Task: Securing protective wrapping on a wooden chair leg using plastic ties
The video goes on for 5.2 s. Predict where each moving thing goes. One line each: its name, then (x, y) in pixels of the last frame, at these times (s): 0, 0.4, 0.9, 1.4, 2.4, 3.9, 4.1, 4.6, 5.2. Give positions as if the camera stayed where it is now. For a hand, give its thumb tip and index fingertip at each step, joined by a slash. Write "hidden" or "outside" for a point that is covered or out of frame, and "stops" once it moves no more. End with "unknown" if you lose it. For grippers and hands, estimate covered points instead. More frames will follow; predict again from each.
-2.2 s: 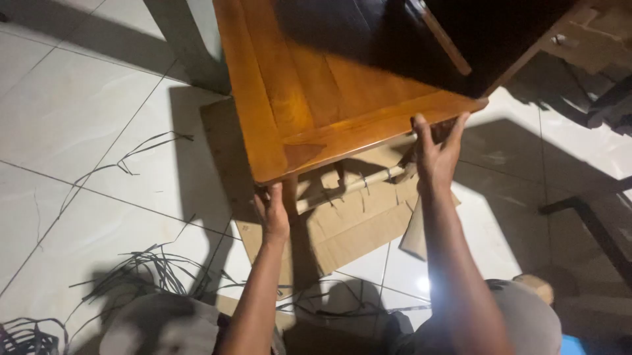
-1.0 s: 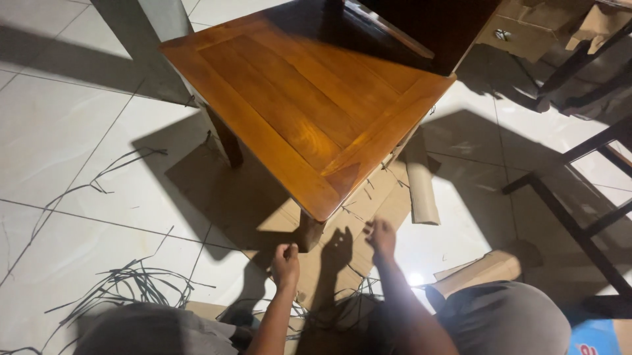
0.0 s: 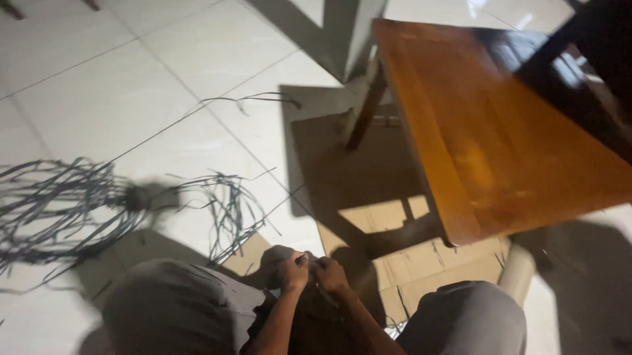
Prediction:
small bunch of black plastic ties: hidden hidden hidden (249, 240) (341, 255) (446, 344) (446, 346) outside (461, 343)
left hand: (304, 257)/(303, 258) (276, 259)/(276, 256) (266, 250)/(255, 244) (264, 240)/(254, 231) (333, 298)/(337, 293) (466, 346)/(466, 343) outside outside (489, 353)/(489, 353)
right hand: (314, 268)/(315, 267) (298, 273)/(300, 269) (301, 273)/(304, 270) (308, 273)/(310, 268) (351, 237)/(347, 245) (468, 350)/(457, 347) outside outside outside/(513, 352)

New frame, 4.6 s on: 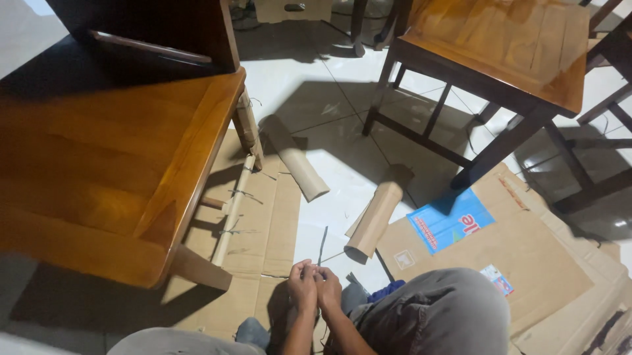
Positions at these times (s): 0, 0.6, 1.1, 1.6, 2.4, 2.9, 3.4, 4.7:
curled cardboard sleeve: (294, 159) (294, 159) (294, 159) (292, 165) (276, 234) (265, 231) (207, 260) (172, 261)
small bunch of black plastic ties: (320, 260) (319, 244) (315, 237) (297, 268) stops
left hand: (312, 268)/(313, 264) (312, 247)/(314, 246) (299, 257)/(297, 257) (292, 259)/(290, 261) (267, 256)/(252, 245) (247, 266)/(247, 259) (210, 285)/(203, 278) (172, 250)/(146, 245)
right hand: (316, 274)/(313, 274) (325, 226)/(320, 227) (319, 185)/(314, 190) (313, 189)/(311, 191) (289, 304)/(288, 313) (282, 286)/(283, 289) (193, 287)/(191, 256) (168, 279)/(163, 254)

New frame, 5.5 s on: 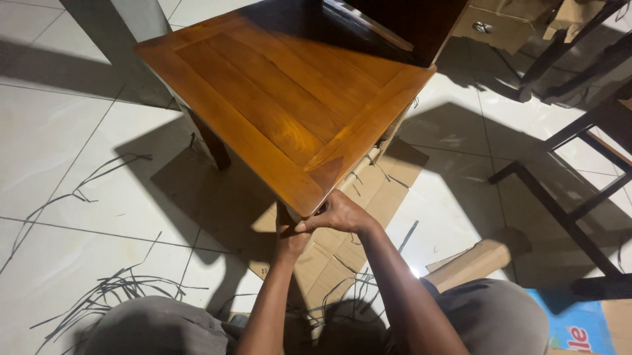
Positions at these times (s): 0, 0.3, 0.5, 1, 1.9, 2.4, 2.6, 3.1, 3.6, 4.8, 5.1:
curled cardboard sleeve: (300, 223) (301, 236) (302, 237) (300, 236) (299, 223) stops
black plastic tie: hidden hidden hidden (278, 224) (302, 228) (302, 228) (303, 229) (303, 231) (306, 230) (301, 227) (300, 227)
left hand: (313, 221)/(297, 198) (308, 229)/(300, 209) (285, 215)/(289, 205) (279, 218)/(272, 218) (299, 235)/(300, 232) (303, 238)/(303, 234) (304, 238)/(304, 234) (304, 238)/(304, 235) (306, 239)/(306, 238) (295, 235)/(294, 236) (295, 226)/(301, 229)
right hand: (302, 230)/(301, 207) (298, 228)/(300, 210) (301, 227)/(301, 208) (294, 223)/(308, 211) (307, 225)/(322, 218) (309, 230)/(312, 219) (310, 234)/(306, 234) (305, 250)/(301, 246) (318, 230)/(314, 232) (303, 234)/(305, 231) (302, 235)/(304, 233)

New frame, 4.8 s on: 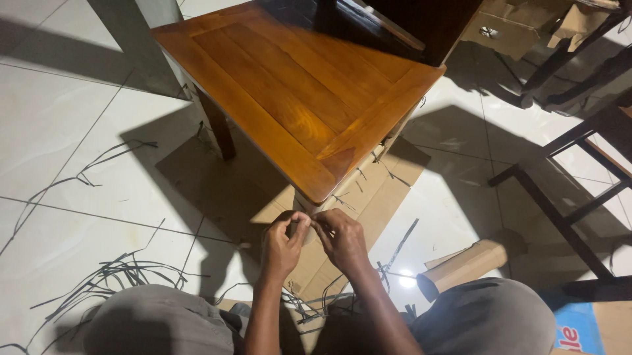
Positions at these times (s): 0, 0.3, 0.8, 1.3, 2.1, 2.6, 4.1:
left hand: (305, 225)/(303, 227) (304, 216)/(310, 221) (308, 219)/(307, 219) (312, 228)/(311, 219) (293, 213)/(291, 220) (297, 231)/(308, 232) (298, 226)/(307, 225)
right hand: (312, 225)/(314, 222) (311, 225)/(313, 224) (315, 222)/(316, 219) (313, 226)/(312, 222) (322, 215)/(326, 218) (321, 228)/(314, 223) (316, 226)/(307, 217)

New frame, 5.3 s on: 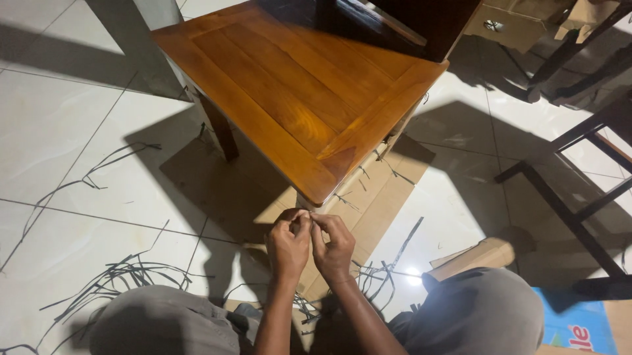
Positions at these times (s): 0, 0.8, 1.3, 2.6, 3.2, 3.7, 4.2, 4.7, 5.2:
right hand: (314, 221)/(310, 218) (313, 217)/(315, 215) (316, 217)/(316, 215) (313, 220)/(312, 218) (317, 216)/(314, 217) (316, 218)/(313, 220) (314, 220)/(313, 217) (321, 220)/(321, 221) (324, 225)/(324, 230)

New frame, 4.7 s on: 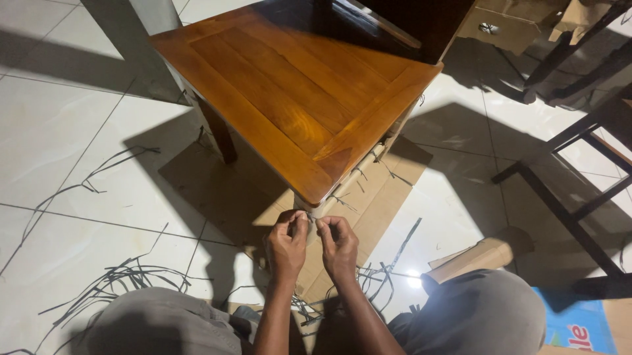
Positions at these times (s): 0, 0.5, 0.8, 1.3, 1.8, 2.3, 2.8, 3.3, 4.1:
black plastic tie: hidden hidden hidden hidden hidden hidden hidden (367, 273) (405, 258)
left hand: (304, 216)/(304, 215) (304, 216)/(304, 216) (302, 218)/(304, 215) (305, 221)/(309, 221) (308, 224)/(312, 223) (310, 223)/(314, 224) (311, 228)/(313, 228) (349, 264)/(349, 260) (371, 278)/(371, 275)
right hand: (319, 223)/(319, 223) (322, 227)/(322, 232) (324, 234)/(324, 239) (322, 238)/(323, 242) (320, 242)/(320, 244) (318, 245)/(319, 246) (333, 253)/(332, 258) (364, 280)/(370, 278) (407, 268)/(401, 265)

